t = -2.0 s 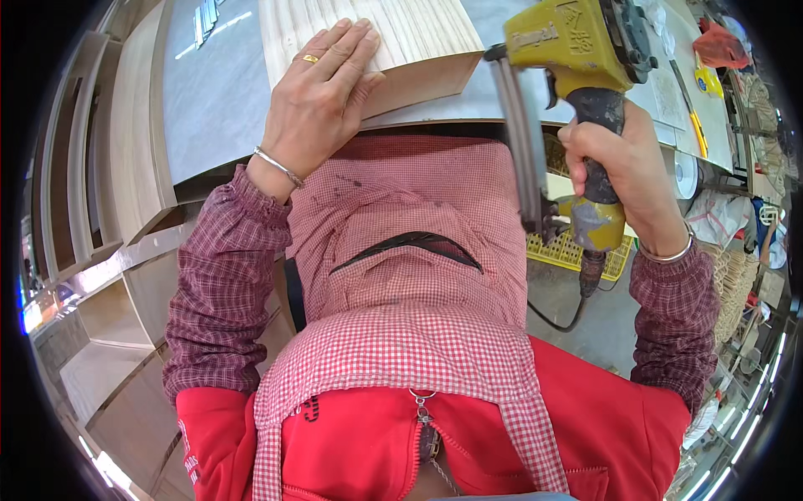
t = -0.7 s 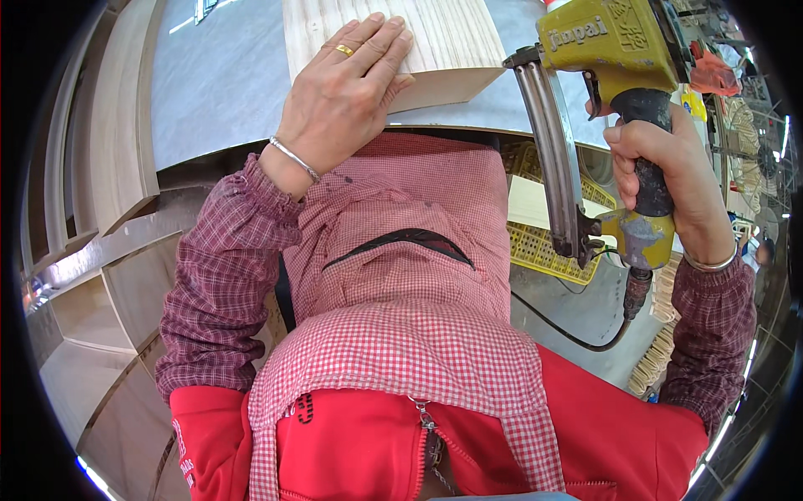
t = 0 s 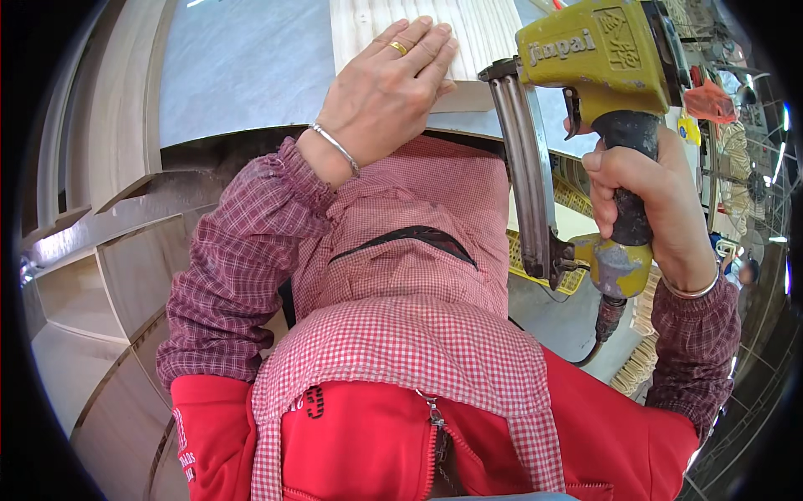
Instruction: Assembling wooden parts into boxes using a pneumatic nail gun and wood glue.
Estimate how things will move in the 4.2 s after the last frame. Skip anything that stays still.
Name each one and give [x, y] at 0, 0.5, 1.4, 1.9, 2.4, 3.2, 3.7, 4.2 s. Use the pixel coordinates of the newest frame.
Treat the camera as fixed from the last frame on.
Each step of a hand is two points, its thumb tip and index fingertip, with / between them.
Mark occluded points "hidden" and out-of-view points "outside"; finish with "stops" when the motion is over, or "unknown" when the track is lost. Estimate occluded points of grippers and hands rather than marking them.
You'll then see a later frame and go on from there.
yellow pneumatic nail gun: [612, 119] [609, 110] [590, 145] [579, 137] [571, 123] [490, 96] [464, 126] hidden
long light wooden box: [427, 40] [420, 35] [379, 59] [385, 53] [391, 48] [364, 41] [329, 51] [325, 55]
left hand: [446, 76]/[456, 41] [440, 70]/[450, 36] [332, 107]/[335, 78] [375, 91]/[376, 46] [365, 91]/[379, 57] [359, 96]/[361, 56] [314, 114]/[314, 74] [321, 118]/[310, 102]
right hand: [601, 162]/[600, 178] [593, 155]/[596, 174] [574, 188]/[583, 190] [565, 173]/[575, 179] [557, 170]/[566, 182] [479, 162]/[485, 174] [456, 192]/[460, 196] unknown

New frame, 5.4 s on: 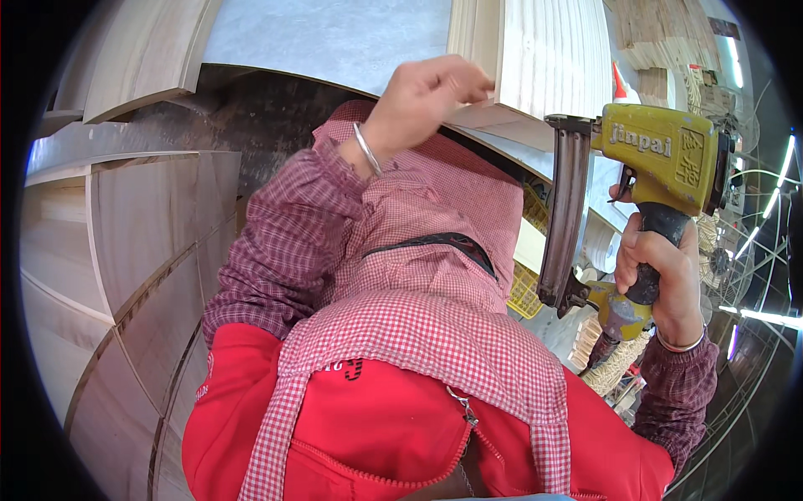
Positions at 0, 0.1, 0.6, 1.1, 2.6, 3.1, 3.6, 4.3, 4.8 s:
long light wooden box: [533, 65] [534, 68] [532, 55] [534, 48] [621, 69] [614, 55] [638, 35] outside outside
left hand: [500, 94]/[489, 91] [503, 79]/[491, 82] [508, 66]/[491, 64] [511, 61]/[492, 56] [641, 82]/[619, 75] [643, 85]/[617, 71] [643, 77]/[624, 78] unknown
right hand: [633, 240]/[630, 239] [630, 243]/[627, 243] [620, 249]/[616, 246] [616, 242]/[611, 238] unknown

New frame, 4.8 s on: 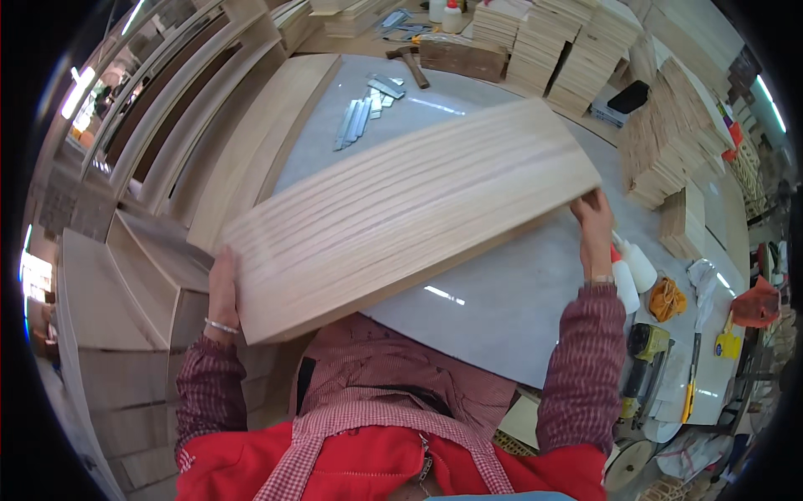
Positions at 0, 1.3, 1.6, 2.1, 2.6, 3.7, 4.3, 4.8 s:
long light wooden box: [412, 213] [511, 261] [485, 275] [462, 316] [492, 334] [504, 337] [510, 334] [484, 338]
left hand: [228, 250]/[240, 245] [458, 116]/[446, 104] [411, 197]/[414, 174] [394, 346]/[395, 315] [416, 352]/[413, 321] [425, 350]/[425, 322] [425, 352]/[423, 324] [415, 354]/[414, 326]
right hand: [578, 201]/[584, 182] [486, 449]/[499, 430] [426, 392]/[434, 372] [484, 397]/[490, 388] [521, 392]/[530, 383] [532, 390]/[539, 384] [528, 395]/[537, 389] [518, 387]/[524, 379]

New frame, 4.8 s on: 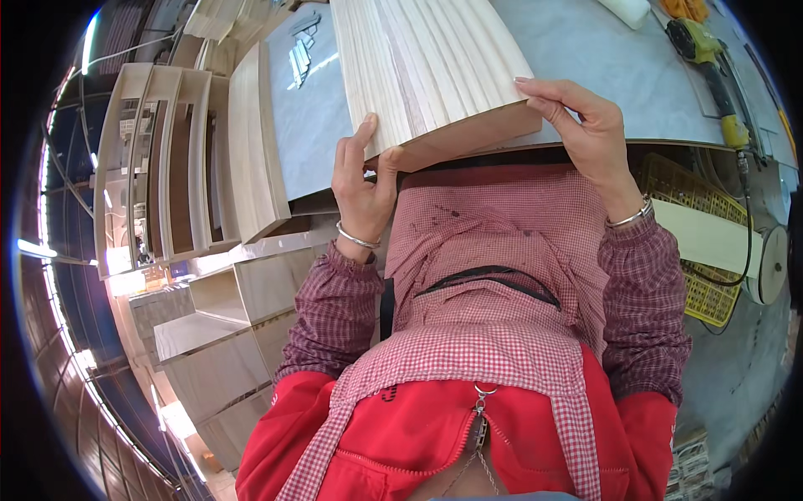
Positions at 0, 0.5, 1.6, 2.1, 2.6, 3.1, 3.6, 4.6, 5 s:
long light wooden box: [433, 69] [439, 71] [515, 3] outside outside outside outside [524, 2] [473, 27]
left hand: [403, 148]/[376, 120] [434, 141]/[438, 106] [504, 96]/[525, 67] [506, 90]/[528, 61] [519, 87]/[536, 59] [516, 85]/[536, 59] [514, 88]/[533, 59] [507, 94]/[525, 63] [480, 105]/[504, 70]
right hand: [537, 102]/[524, 79] [538, 100]/[523, 85] [575, 80]/[572, 63] [578, 75]/[579, 63] [593, 83]/[598, 62] [589, 74]/[595, 59] [590, 70]/[596, 59] [586, 75]/[587, 45] [552, 80]/[541, 64]

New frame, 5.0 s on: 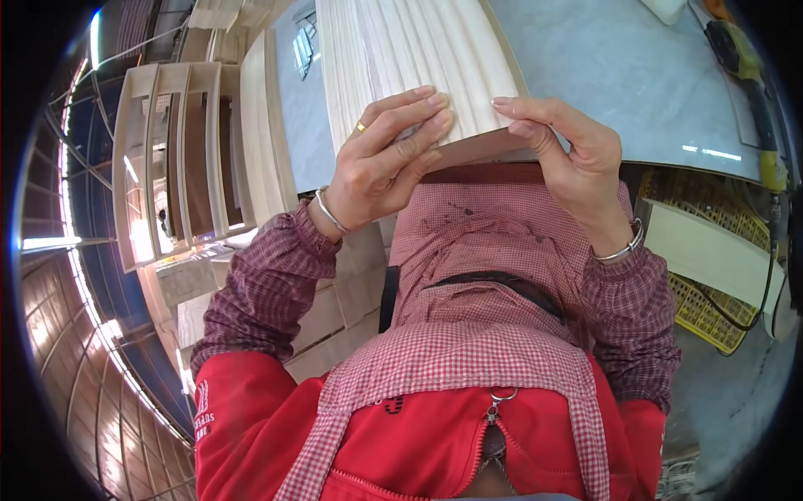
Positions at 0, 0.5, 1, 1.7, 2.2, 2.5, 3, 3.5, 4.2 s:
yellow pneumatic nail gun: [753, 88] [753, 88] [735, 94] [584, 177] [568, 177] [564, 166] [497, 178] [470, 186] [455, 205]
long light wooden box: [420, 65] [402, 110] [390, 132] [386, 140] [383, 139] [379, 139] [379, 137] [379, 139] [347, 172]
left hand: [434, 152]/[455, 119] [425, 158]/[438, 134] [413, 158]/[421, 136] [410, 158]/[413, 138] [409, 160]/[408, 141] [404, 159]/[404, 139] [406, 161]/[405, 140] [404, 159]/[403, 139] [344, 189]/[333, 181]
right hand: [514, 129]/[500, 112] [589, 128]/[600, 81] [724, 127]/[738, 101] [469, 250]/[491, 253] [426, 254]/[446, 264] [421, 249]/[443, 247] [368, 261]/[390, 254] [359, 257]/[374, 258] [347, 281]/[359, 289]

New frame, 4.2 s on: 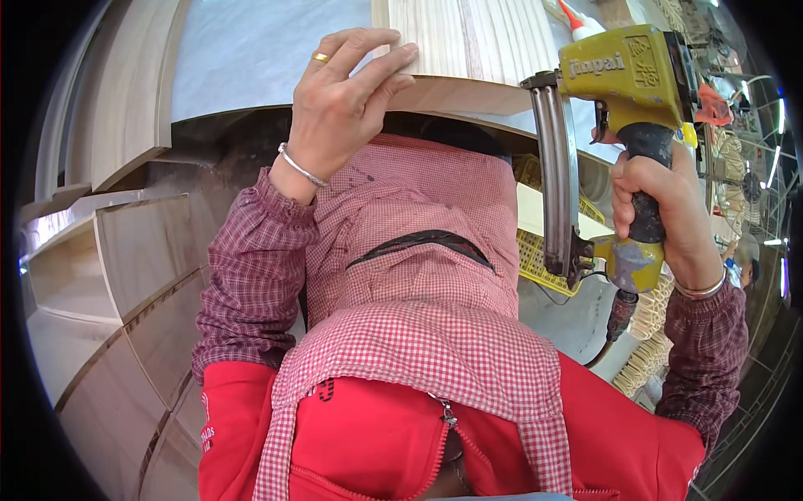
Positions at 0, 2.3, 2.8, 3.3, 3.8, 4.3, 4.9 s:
yellow pneumatic nail gun: [631, 132] [509, 161] [511, 149] [510, 151] [509, 154] [488, 144] [454, 154]
long light wooden box: [464, 48] [370, 64] [367, 61] [366, 56] [367, 64] [362, 56] [356, 57]
left hand: [398, 70]/[413, 49] [366, 105]/[359, 102] [384, 112]/[358, 116] [369, 110]/[357, 102] [355, 120]/[355, 87] [348, 110]/[356, 83] [345, 117]/[354, 87]
right hand: [623, 170]/[623, 180] [499, 215]/[500, 220] [499, 208]/[497, 214] unknown

